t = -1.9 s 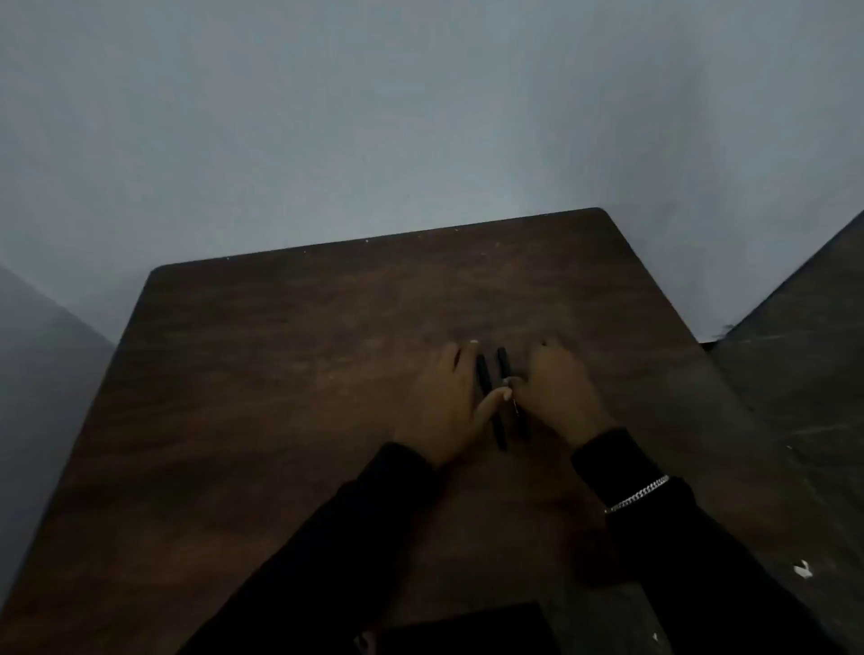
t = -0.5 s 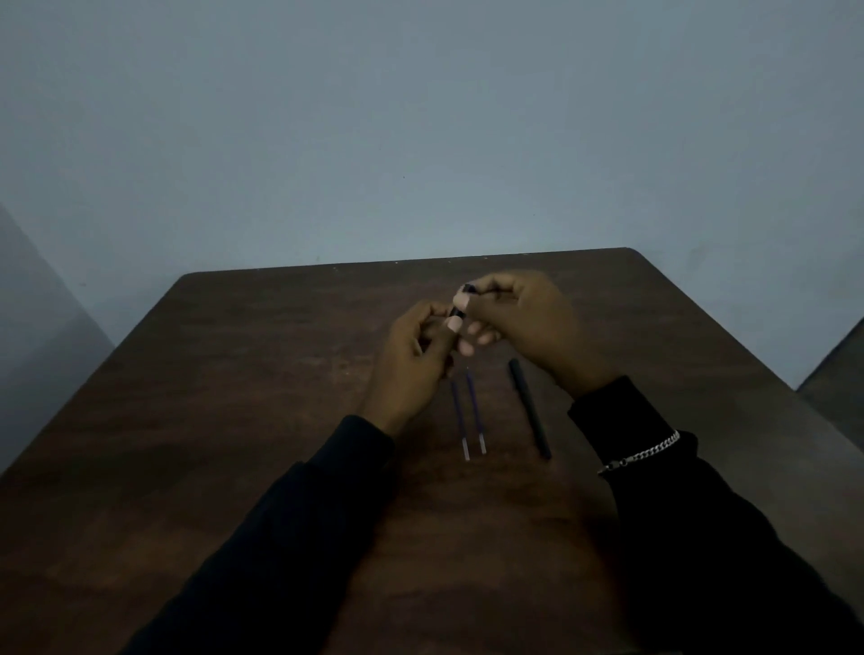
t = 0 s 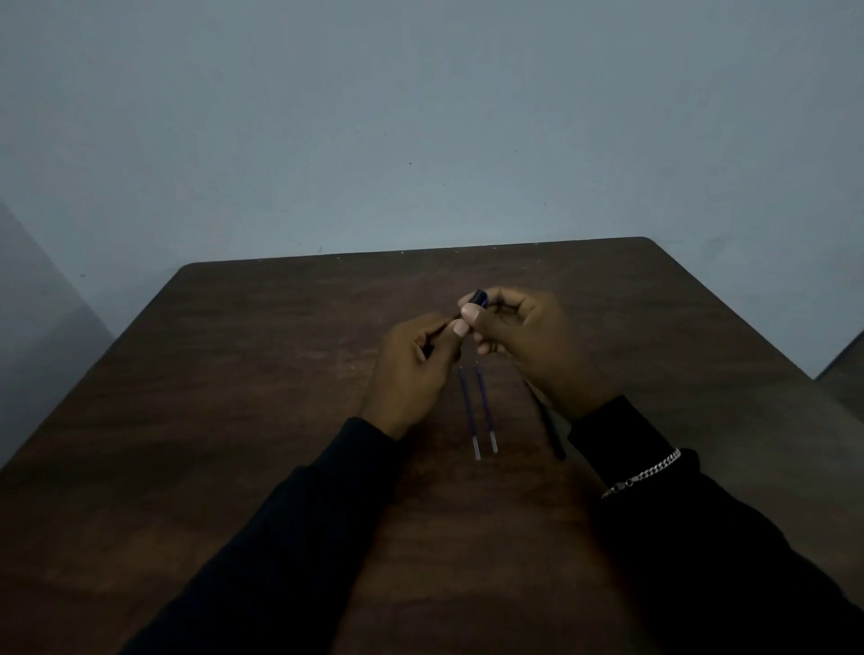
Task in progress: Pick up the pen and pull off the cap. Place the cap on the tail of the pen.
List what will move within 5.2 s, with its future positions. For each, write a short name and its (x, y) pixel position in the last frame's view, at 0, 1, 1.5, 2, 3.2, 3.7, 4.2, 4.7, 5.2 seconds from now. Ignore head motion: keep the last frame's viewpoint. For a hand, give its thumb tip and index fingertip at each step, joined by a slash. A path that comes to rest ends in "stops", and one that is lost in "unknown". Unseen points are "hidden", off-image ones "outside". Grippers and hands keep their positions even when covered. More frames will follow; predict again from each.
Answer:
black pen barrel: (443, 335) (446, 338) (443, 339) (445, 340) (451, 356) (453, 353) (445, 350) stops
black pen cap: (475, 303) (538, 278) (576, 362) (565, 371) (567, 394) stops
blue and black pen tip section: hidden (468, 314) (464, 316) (467, 319) (478, 338) (481, 337) (489, 327) stops
left hand: (458, 318)/(465, 349) (465, 331)/(463, 351) (461, 329)/(454, 361) (463, 330)/(460, 364) (467, 353)/(472, 359) (467, 343)/(464, 357) stops
right hand: (468, 310)/(461, 306) (535, 274)/(523, 267) (566, 364)/(577, 361) (563, 361)/(570, 365) (482, 312)/(497, 345) (479, 314)/(495, 353) (489, 335)/(483, 331) (488, 338)/(482, 333) (485, 330)/(483, 337)

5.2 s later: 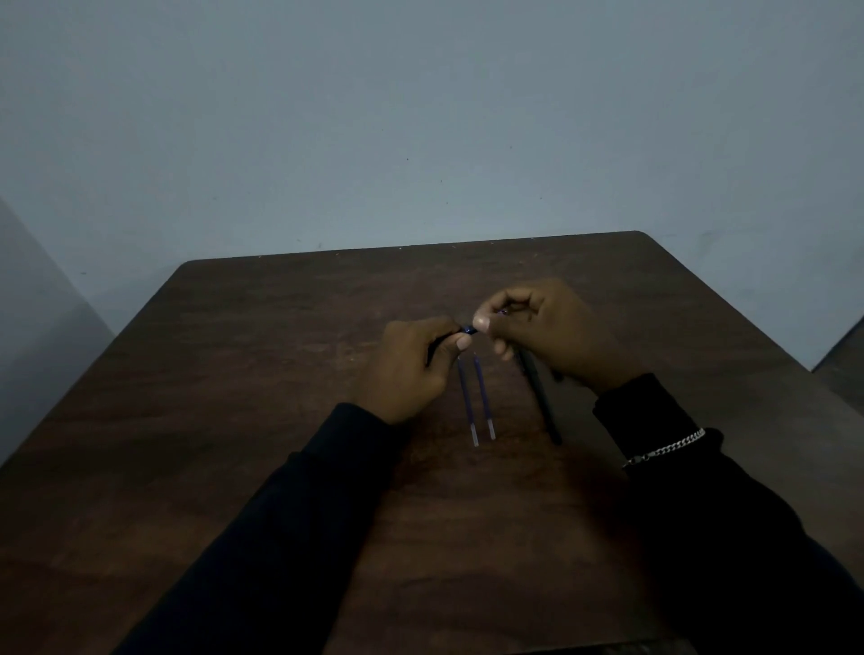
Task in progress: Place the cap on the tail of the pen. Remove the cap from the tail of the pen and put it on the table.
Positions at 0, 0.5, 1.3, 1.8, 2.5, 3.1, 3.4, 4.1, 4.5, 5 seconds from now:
blue and black pen tip section: (486, 320) (483, 325) (492, 316) (493, 316) (499, 300) (560, 274) (582, 340) (575, 359) stops
left hand: (462, 331)/(458, 351) (465, 330)/(460, 352) (462, 330)/(457, 352) (462, 330)/(461, 346) (465, 326)/(469, 332) (451, 323)/(449, 345) stops
right hand: (481, 319)/(479, 325) (480, 308)/(488, 332) (485, 328)/(477, 323) (480, 319)/(481, 325) (496, 307)/(491, 295) (557, 271)/(552, 262) (572, 342)/(588, 343) (567, 358)/(587, 354) (575, 349)/(586, 355) (562, 287)/(562, 306)

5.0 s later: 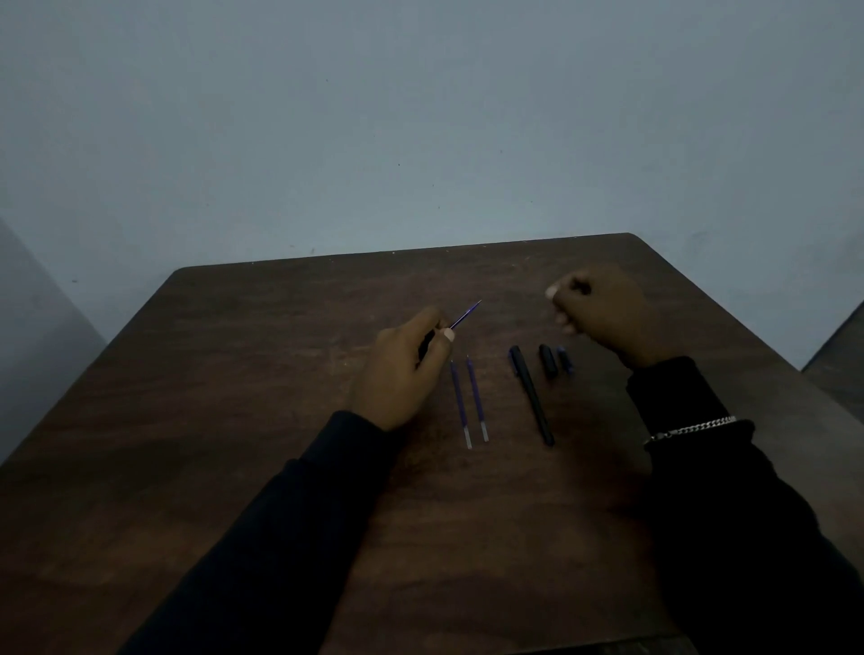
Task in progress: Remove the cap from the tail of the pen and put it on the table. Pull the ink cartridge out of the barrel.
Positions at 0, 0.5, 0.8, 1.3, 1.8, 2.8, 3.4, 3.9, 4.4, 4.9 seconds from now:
black pen barrel: (428, 342) (432, 342) (433, 343) (385, 348) (325, 357) (318, 355) (324, 359) (393, 344) (423, 345) (423, 354)
blue ink cartridge: (462, 319) (465, 318) (469, 317) (442, 300) (374, 342) (368, 379) (362, 382) hidden hidden hidden
left hand: (446, 327)/(444, 348) (450, 327)/(447, 348) (451, 329)/(455, 348) (398, 336)/(406, 354) (321, 357)/(333, 382) (313, 350)/(334, 370) (318, 354)/(343, 372) (386, 337)/(408, 357) (421, 338)/(433, 363) (419, 341)/(438, 365)
right hand: (553, 289)/(553, 308) (463, 328)/(465, 321) (462, 327)/(461, 320) (461, 276)/(457, 276) (381, 317)/(386, 324) (363, 355)/(374, 354) (377, 324)/(394, 337) (493, 325)/(505, 331) (476, 373)/(485, 380) (461, 361)/(489, 365)

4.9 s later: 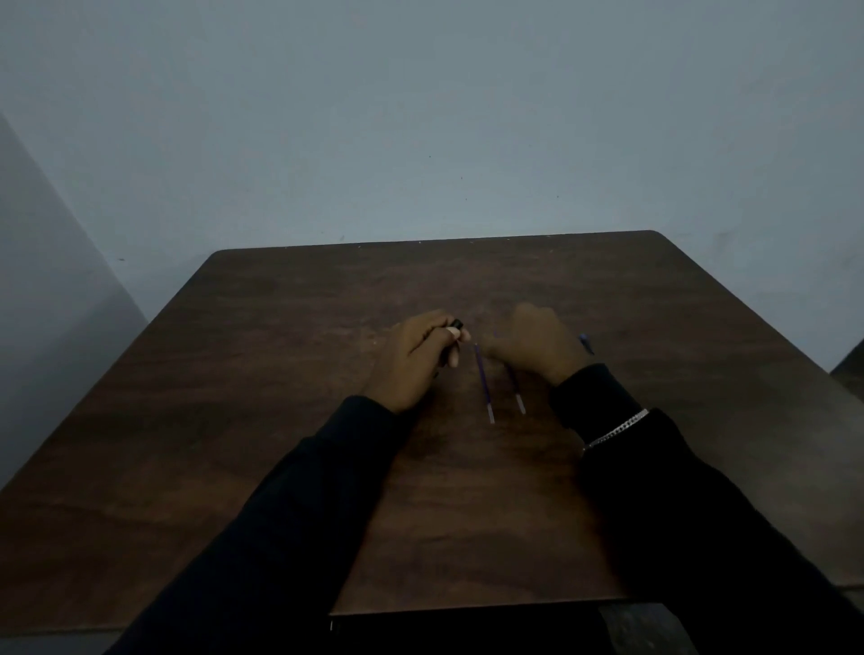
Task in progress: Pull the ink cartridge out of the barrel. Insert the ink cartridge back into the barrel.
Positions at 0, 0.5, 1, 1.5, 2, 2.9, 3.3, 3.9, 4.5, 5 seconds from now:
blue and black pen tip section: (586, 344) (586, 344) (586, 344) (586, 344) (586, 344) (586, 344) (584, 347) (552, 278) (516, 275) (505, 285)
blue ink cartridge: (513, 380) (500, 310) (502, 272) (486, 287) (476, 301) (482, 306) stops
right hand: (485, 345)/(514, 348) (500, 296)/(497, 290) (511, 266)/(508, 260) (487, 284)/(487, 279) (468, 306)/(467, 303) (587, 332)/(595, 339) (589, 342)/(597, 339) (553, 277)/(552, 285) (520, 271)/(514, 268) (504, 286)/(500, 279)

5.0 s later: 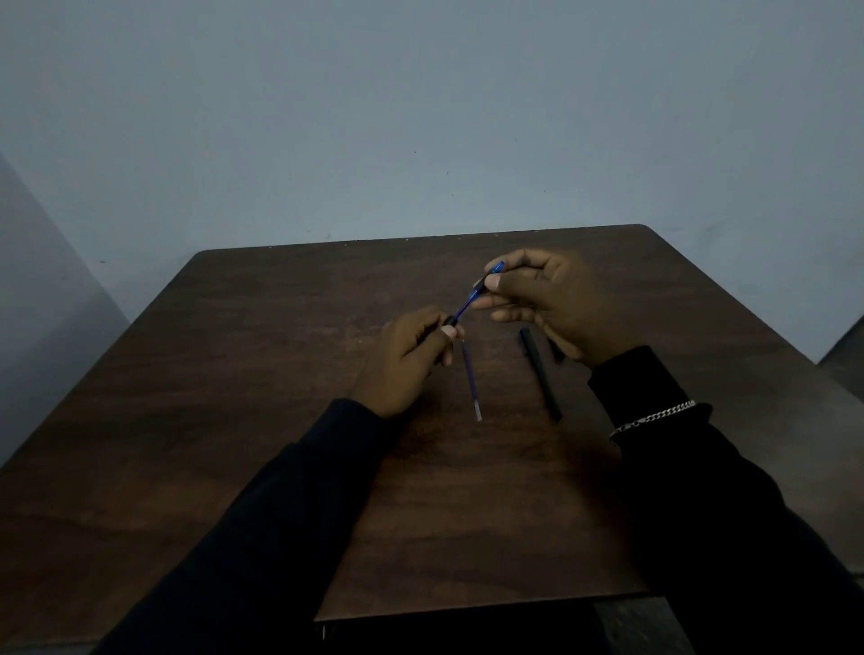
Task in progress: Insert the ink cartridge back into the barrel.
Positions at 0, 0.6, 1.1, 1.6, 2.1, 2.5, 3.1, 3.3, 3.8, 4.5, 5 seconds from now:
black pen barrel: (445, 328) (434, 337) (434, 339) (434, 342) (435, 340) (436, 341) (434, 341) (436, 340) (435, 341) (435, 343) (442, 332)
blue and black pen tip section: (489, 280) (470, 305) (468, 319) (469, 327) (479, 320) (480, 320) (480, 318) (481, 320) (477, 319) (478, 317) (473, 310)
left hand: (446, 321)/(459, 339) (449, 328)/(452, 352) (452, 330)/(451, 347) (449, 337)/(452, 347) (450, 337)/(452, 348) (451, 338)/(455, 351) (450, 340)/(458, 350) (451, 341)/(457, 350) (449, 338)/(452, 352) (447, 339)/(449, 356) (448, 332)/(445, 354)
right hand: (488, 280)/(484, 274) (474, 309)/(470, 300) (470, 295)/(488, 328) (467, 314)/(487, 338) (475, 327)/(475, 324) (475, 336)/(465, 308) (477, 338)/(469, 315) (483, 333)/(476, 325) (478, 335)/(469, 315) (472, 324)/(474, 325) (539, 268)/(550, 294)

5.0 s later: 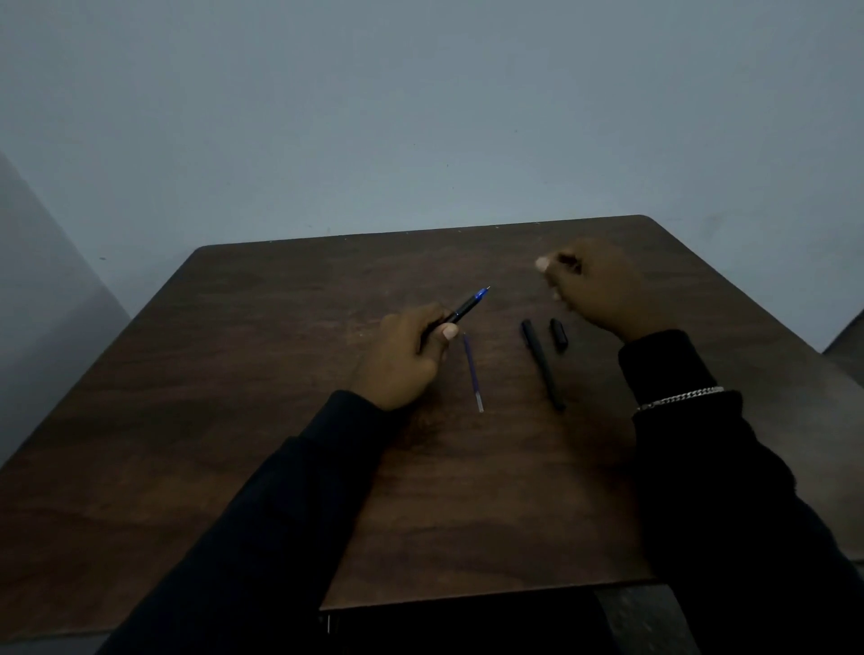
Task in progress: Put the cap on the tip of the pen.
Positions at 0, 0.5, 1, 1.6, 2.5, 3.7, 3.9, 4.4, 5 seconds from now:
black pen barrel: (443, 323) (450, 323) (447, 323) (443, 319) (437, 320) (574, 349) (578, 354) (574, 361) (581, 382)
black pen cap: (559, 335) (560, 334) (523, 257) (494, 269) (466, 292) (566, 315) (570, 322) (565, 329) hidden
left hand: (449, 323)/(446, 345) (456, 325)/(451, 348) (455, 322)/(452, 347) (452, 317)/(448, 342) (447, 316)/(447, 340) (575, 345)/(564, 340) (575, 353)/(565, 349) (539, 335)/(532, 343) (523, 336)/(516, 348)
right hand: (540, 257)/(551, 284) (553, 337)/(572, 326) (525, 258)/(520, 243) (496, 270)/(499, 257) (475, 286)/(475, 277) (573, 335)/(580, 337) (574, 338)/(592, 340) (559, 342)/(578, 341) (542, 336)/(550, 347)

